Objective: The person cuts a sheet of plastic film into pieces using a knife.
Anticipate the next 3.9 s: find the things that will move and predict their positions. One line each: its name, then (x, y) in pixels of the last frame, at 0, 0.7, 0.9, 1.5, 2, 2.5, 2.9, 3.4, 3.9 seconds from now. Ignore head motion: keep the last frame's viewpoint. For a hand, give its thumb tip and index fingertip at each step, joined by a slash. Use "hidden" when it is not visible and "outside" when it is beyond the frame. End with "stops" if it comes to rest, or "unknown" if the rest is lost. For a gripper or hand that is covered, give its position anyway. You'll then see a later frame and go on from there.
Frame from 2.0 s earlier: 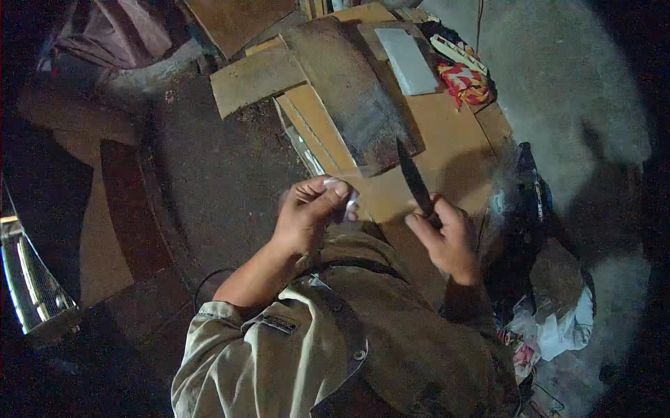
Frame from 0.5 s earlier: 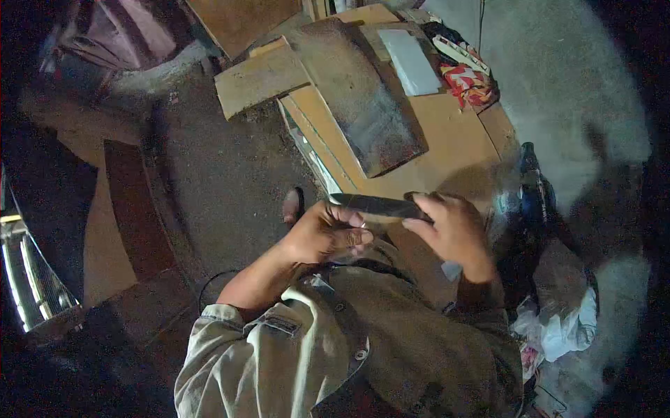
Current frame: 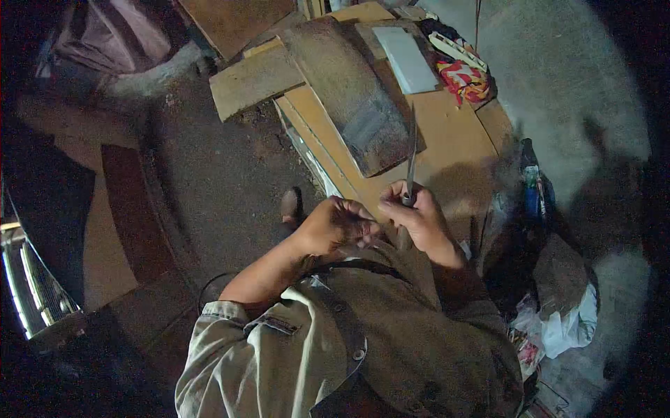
dark-bladed knife: (410, 178) (411, 105) (446, 132) (449, 179) (440, 161) (444, 166) (445, 162) (452, 164) (389, 189)
clear plastic film piece: (377, 222) (373, 126) hidden hidden hidden hidden hidden hidden hidden
clear plastic film piece: hidden hidden hidden hidden (430, 174) (429, 186) (428, 187) (431, 191) (375, 204)
left hand: (372, 229)/(375, 227) (347, 202)/(350, 196) (354, 206)/(358, 199) (363, 228)/(370, 225) (363, 225)/(365, 220) (364, 221)/(368, 216) (364, 223)/(366, 216) (364, 221)/(366, 211) (377, 205)/(380, 195)
right hand: (383, 206)/(383, 198) (393, 119)/(400, 115) (430, 146)/(432, 145) (434, 192)/(444, 188) (432, 178)/(440, 173) (438, 183)/(441, 177) (436, 177)/(442, 171) (438, 179)/(442, 178) (390, 213)/(394, 206)

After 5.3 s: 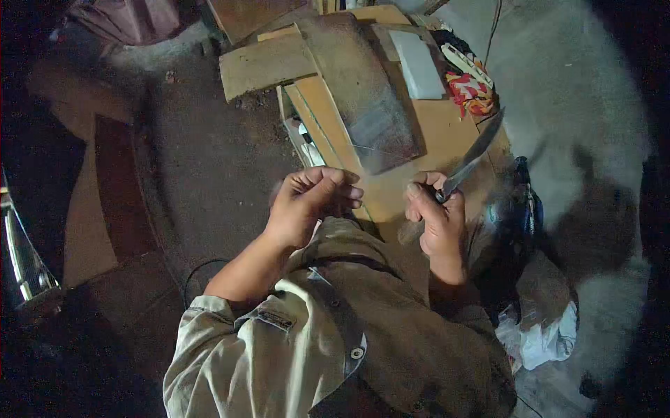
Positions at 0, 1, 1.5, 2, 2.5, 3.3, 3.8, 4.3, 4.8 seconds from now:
dark-bladed knife: (461, 172) (435, 169) (432, 167) (413, 201) (412, 198) (378, 204) (409, 186) (438, 174) (421, 172)
clear plastic film piece: (381, 194) (380, 204) (378, 206) (344, 182) (345, 186) (358, 235) (366, 210) (374, 209) (363, 216)
left hand: (335, 175)/(348, 178) (363, 206)/(364, 203) (366, 199)/(369, 199) (330, 173)/(334, 175) (331, 177)/(337, 179) (367, 222)/(368, 224) (362, 191)/(365, 189) (352, 198)/(356, 194) (363, 203)/(365, 206)
right hand: (415, 187)/(416, 182) (394, 194)/(394, 188) (389, 194)/(389, 194) (417, 221)/(425, 202) (423, 215)/(438, 197) (398, 216)/(406, 186) (370, 222)/(372, 215) (389, 197)/(388, 190) (385, 200)/(383, 199)

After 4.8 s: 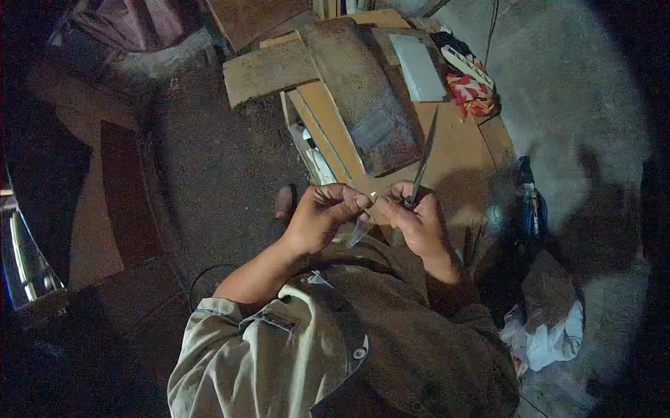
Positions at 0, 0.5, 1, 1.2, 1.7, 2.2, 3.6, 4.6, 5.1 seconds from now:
dark-bladed knife: (421, 172) (404, 197) (393, 196) (385, 198) (436, 160) (425, 148) (460, 194) (462, 189) (463, 188)
clear plastic film piece: (364, 216) (341, 193) (350, 202) (354, 231) (353, 235) (382, 172) hidden hidden hidden
left hand: (364, 203)/(367, 206) (325, 172)/(331, 178) (353, 202)/(355, 201) (363, 213)/(364, 211) (354, 224)/(356, 223) (357, 202)/(358, 189) (372, 225)/(375, 214) stops
right hand: (385, 201)/(383, 199) (414, 217)/(421, 197) (404, 215)/(415, 195) (398, 214)/(407, 193) (432, 180)/(444, 163) (394, 164)/(395, 165) (446, 212)/(455, 206) (454, 208)/(466, 195) (454, 206)/(459, 200)

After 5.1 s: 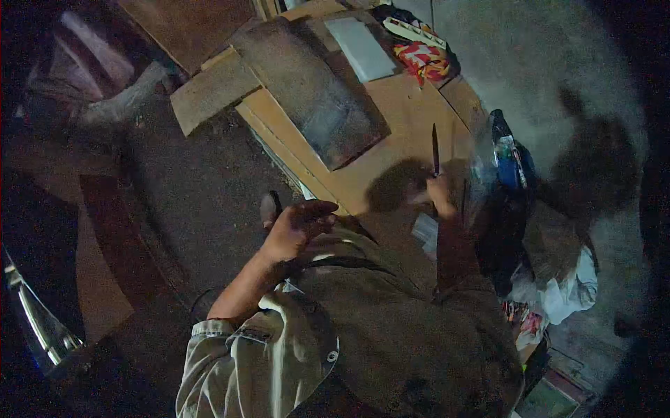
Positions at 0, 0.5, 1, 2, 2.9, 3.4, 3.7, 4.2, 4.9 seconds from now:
dark-bladed knife: (435, 157) (427, 140) (397, 153) (409, 149) (350, 150) (387, 143) (385, 144) (382, 145) (389, 141)
clear plastic film piece: (420, 194) (381, 167) (334, 180) (324, 182) (317, 198) (314, 185) (313, 186) (314, 191) (307, 187)
left hand: (333, 220)/(335, 208) (336, 205)/(334, 186) (320, 195)/(315, 171) (284, 194)/(289, 192) (304, 194)/(308, 188) (285, 193)/(286, 193) (281, 191)/(286, 190) (283, 194)/(287, 194) (269, 196)/(271, 187)
right hand: (430, 178)/(434, 170) (396, 159)/(400, 149) (354, 181)/(356, 159) (358, 181)/(361, 167) (318, 210)/(322, 153) (342, 181)/(350, 159) (340, 184)/(349, 170) stops

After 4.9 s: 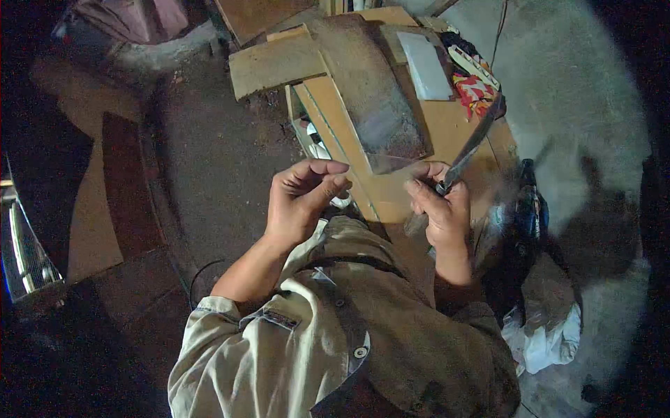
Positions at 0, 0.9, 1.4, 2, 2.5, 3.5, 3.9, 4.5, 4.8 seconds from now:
dark-bladed knife: (461, 162) (457, 160) (442, 168) (438, 171) (399, 206) (456, 162) (411, 198) (421, 183) (426, 182)
clear plastic film piece: (378, 182) (373, 183) (381, 192) (387, 196) (358, 172) (360, 232) (377, 215) (378, 206) (372, 195)
left hand: (340, 180)/(343, 171) (333, 183)/(335, 164) (359, 193)/(360, 192) (358, 182)/(358, 196) (332, 158)/(339, 169) (357, 219)/(360, 217) (362, 216)/(364, 213) (368, 191)/(374, 194) (350, 181)/(357, 189)
right hand: (410, 183)/(414, 175) (408, 181)/(411, 174) (397, 189)/(399, 183) (413, 191)/(414, 181) (409, 227)/(416, 209) (443, 183)/(450, 165) (389, 220)/(390, 211) (389, 199)/(388, 197) (418, 208)/(421, 197)

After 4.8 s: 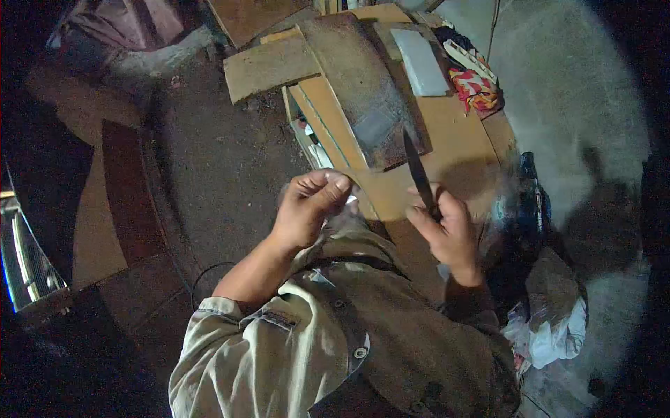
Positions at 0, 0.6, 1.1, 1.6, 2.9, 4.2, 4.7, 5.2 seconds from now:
dark-bladed knife: (421, 180) (398, 203) (379, 203) (437, 188) (448, 156) (440, 136) (421, 163) (426, 141)
clear plastic film piece: (366, 194) (358, 215) (375, 232) (379, 231) (380, 174) (377, 182) (378, 186) (374, 169)
left hand: (344, 181)/(351, 189) (351, 204)/(355, 204) (368, 227)/(373, 226) (374, 233)/(375, 235) (340, 181)/(342, 171) (343, 177)/(343, 169) (347, 179)/(349, 172) (341, 164)/(343, 157)
right hand: (413, 207)/(416, 195) (412, 224)/(420, 201) (396, 219)/(404, 191) (415, 197)/(413, 183) (414, 171)/(417, 166) (425, 159)/(415, 159) (404, 182)/(403, 177) (407, 164)/(406, 161)

